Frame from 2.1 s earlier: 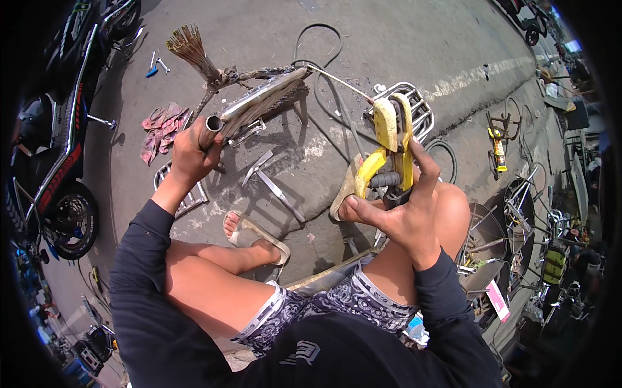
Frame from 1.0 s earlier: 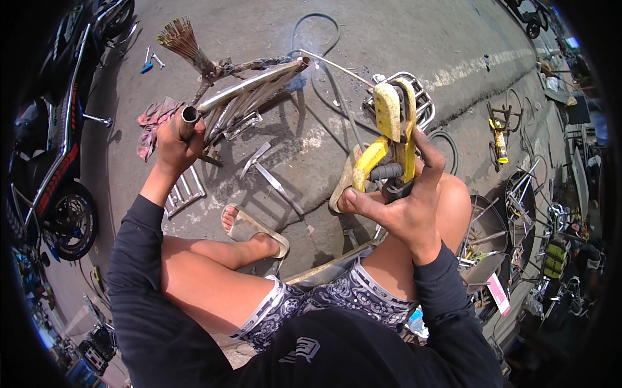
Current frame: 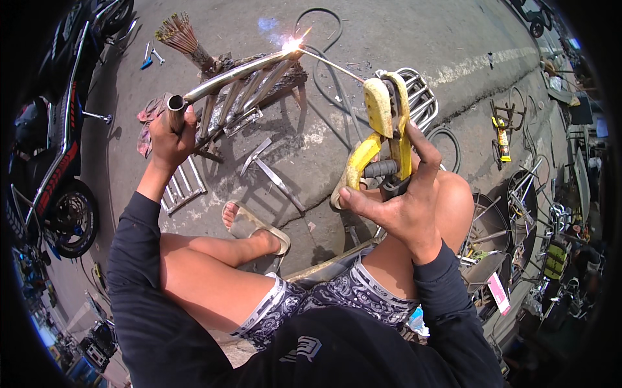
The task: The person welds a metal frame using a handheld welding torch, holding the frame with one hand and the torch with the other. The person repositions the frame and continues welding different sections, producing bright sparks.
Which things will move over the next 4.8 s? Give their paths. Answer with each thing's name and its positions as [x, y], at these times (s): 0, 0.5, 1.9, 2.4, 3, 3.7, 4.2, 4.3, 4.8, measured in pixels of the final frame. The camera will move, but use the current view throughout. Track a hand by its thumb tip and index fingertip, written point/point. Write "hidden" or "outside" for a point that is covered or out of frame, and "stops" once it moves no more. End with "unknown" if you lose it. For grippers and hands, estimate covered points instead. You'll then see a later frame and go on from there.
yellow welding electrode holder with rod: [385, 135] [396, 134] [385, 135] [383, 135] [389, 135] [381, 132] [380, 132] [379, 131] [398, 132]
right hand: [344, 193]/[410, 123] [346, 191]/[416, 122] [346, 192]/[410, 123] [344, 190]/[408, 122] [345, 192]/[410, 122] [342, 190]/[402, 119] [341, 190]/[403, 119] [341, 191]/[404, 119] [348, 189]/[423, 118]

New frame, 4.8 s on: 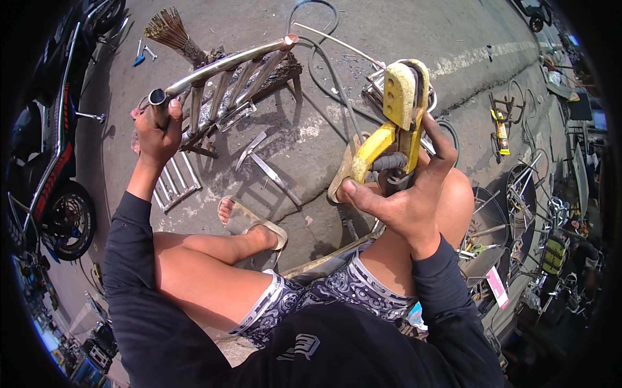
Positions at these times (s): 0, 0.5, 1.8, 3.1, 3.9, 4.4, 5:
steel tube rack frame: [223, 89] [224, 88] [225, 94] [220, 88] [206, 97] [205, 101] [212, 109]
yellow welding electrode holder with rod: [398, 127] [426, 118] [445, 121] [446, 121] [384, 121] [352, 124] [350, 125]
left hand: [176, 103]/[173, 111] [189, 107]/[183, 90] [241, 83]/[222, 75] [180, 69]/[165, 83] [162, 91]/[153, 102] [166, 102]/[158, 111] [172, 127]/[163, 138]
right hand: [346, 187]/[424, 113] [365, 170]/[447, 107] [388, 160]/[466, 111] [389, 158]/[467, 108] [337, 180]/[411, 104] [320, 185]/[375, 109] [318, 189]/[372, 111]

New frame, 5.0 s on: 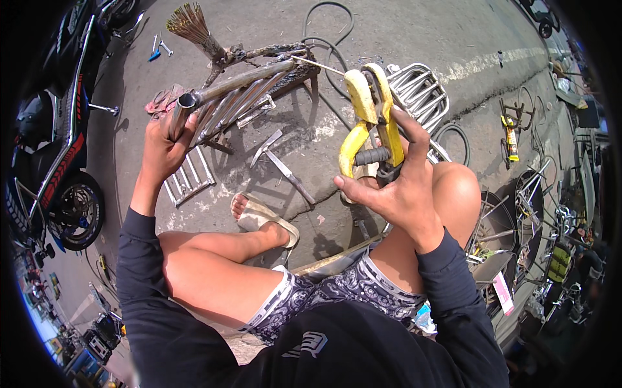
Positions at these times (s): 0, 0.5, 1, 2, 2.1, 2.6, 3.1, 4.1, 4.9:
steel tube rack frame: [233, 103] [230, 104] [225, 101] [221, 102] stops
yellow welding electrode holder with rod: [371, 123] [370, 124] [376, 123] [379, 128] [378, 128] [383, 126] [378, 127] stops
left hand: [193, 118]/[183, 129] [188, 117]/[178, 132] [184, 114]/[174, 130] [178, 111]/[170, 128] [178, 110]/[170, 127] [176, 110]/[172, 125] [175, 110]/[168, 126] [169, 111]/[173, 117] [172, 110]/[168, 125]
right hand: [339, 184]/[392, 111] [343, 182]/[396, 109] [343, 185]/[395, 110] [350, 189]/[398, 114] stops

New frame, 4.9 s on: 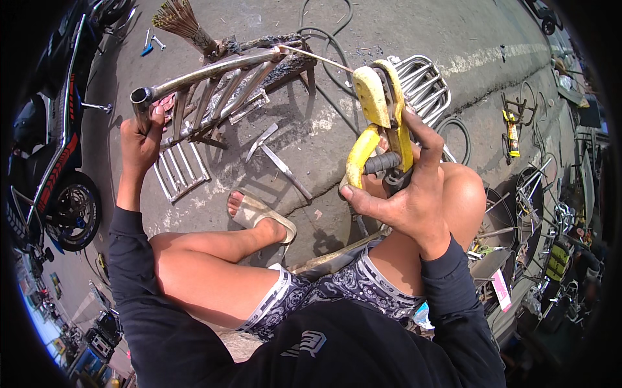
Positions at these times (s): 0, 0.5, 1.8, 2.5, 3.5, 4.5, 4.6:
steel tube rack frame: [207, 96] [207, 96] [205, 97] [205, 98] [191, 104] stops
yellow welding electrode holder with rod: [378, 124] [372, 125] [368, 124] [368, 124] [436, 125] [434, 122] [433, 120]
left hand: [160, 108]/[157, 124] [161, 108]/[155, 125] [159, 108]/[158, 118] [158, 107]/[157, 119] [142, 106]/[141, 124] [143, 112]/[138, 141] [144, 111]/[138, 141]
right hand: [346, 192]/[405, 109] [345, 191]/[399, 110] [344, 190]/[398, 108] [344, 189]/[396, 108] [378, 178]/[465, 110] [381, 173]/[461, 111] [381, 173]/[461, 111]

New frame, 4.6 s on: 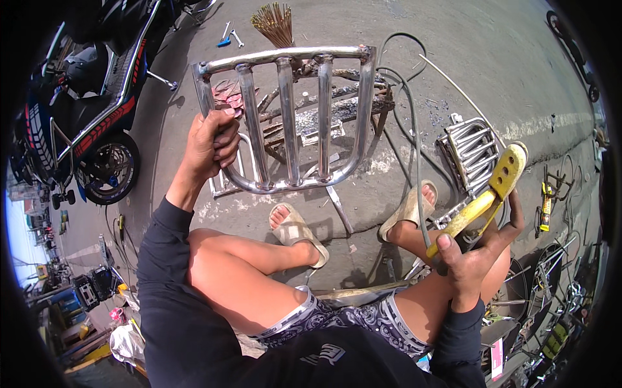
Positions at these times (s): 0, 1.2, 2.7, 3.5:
steel tube rack frame: [288, 120] [206, 168] [230, 163] [224, 169]
yellow welding electrode holder with rod: [490, 197] [483, 175] [466, 164] [467, 147]
left hand: [228, 108]/[214, 134] [193, 172]/[194, 162] [247, 165]/[232, 165] [272, 254]/[268, 245]
right hand: [439, 233]/[512, 191] [440, 200]/[509, 163] [419, 198]/[495, 155] [437, 181]/[481, 141]

